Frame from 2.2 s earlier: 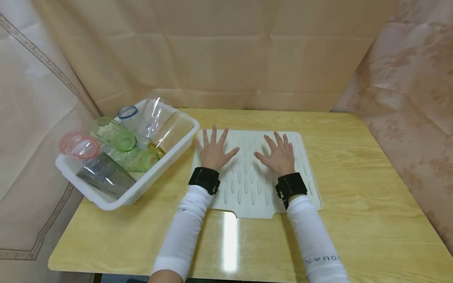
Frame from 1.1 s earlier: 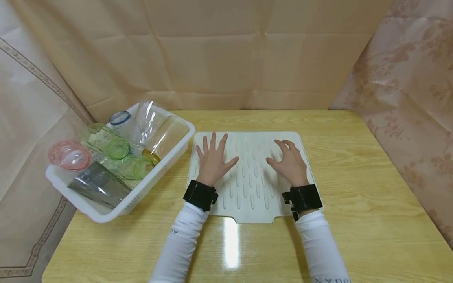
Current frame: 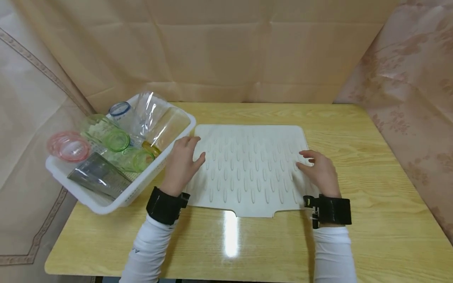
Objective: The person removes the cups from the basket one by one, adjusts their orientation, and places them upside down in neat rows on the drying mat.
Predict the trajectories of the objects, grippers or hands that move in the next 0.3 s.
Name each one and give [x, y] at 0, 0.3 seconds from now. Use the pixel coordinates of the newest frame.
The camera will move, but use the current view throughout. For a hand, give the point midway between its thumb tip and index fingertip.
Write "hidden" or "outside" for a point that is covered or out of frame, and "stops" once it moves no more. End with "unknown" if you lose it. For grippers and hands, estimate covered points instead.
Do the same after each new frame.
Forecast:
left hand: [203, 146] [191, 147]

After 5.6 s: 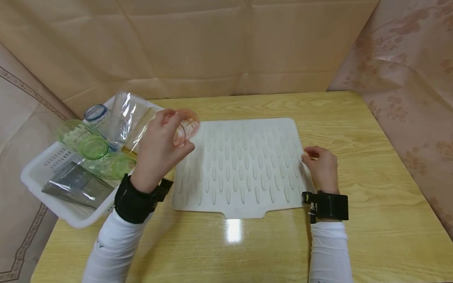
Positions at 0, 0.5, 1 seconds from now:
pink translucent cup: [184, 128] [201, 122] [224, 124]
left hand: [189, 129] [208, 124] [228, 124]

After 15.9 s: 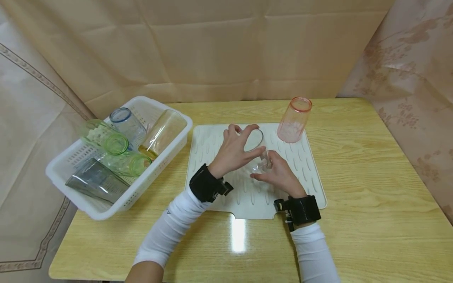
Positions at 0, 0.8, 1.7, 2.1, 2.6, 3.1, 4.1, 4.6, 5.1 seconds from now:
clear colorless glass: [258, 151] [255, 157] [254, 155] [249, 154] [249, 155] [247, 155] [247, 150] [249, 136] [251, 128]
left hand: [262, 139] [257, 149] [244, 146] [235, 144] [233, 145] [232, 147] [216, 150] stops
right hand: [257, 165] [261, 167] [260, 162] [264, 157] [260, 158] [260, 157] [259, 148] [257, 134] [257, 123]

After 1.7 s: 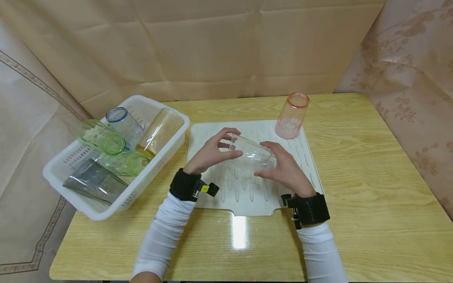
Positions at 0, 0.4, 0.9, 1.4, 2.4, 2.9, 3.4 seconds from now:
clear colorless glass: [252, 153] [247, 151] [246, 152] [245, 152] [245, 147] [247, 134] [248, 125]
left hand: [242, 144] [233, 142] [231, 143] [230, 144] [214, 148] stops
right hand: [258, 159] [262, 154] [258, 155] [257, 155] [256, 146] [255, 131] [255, 121]

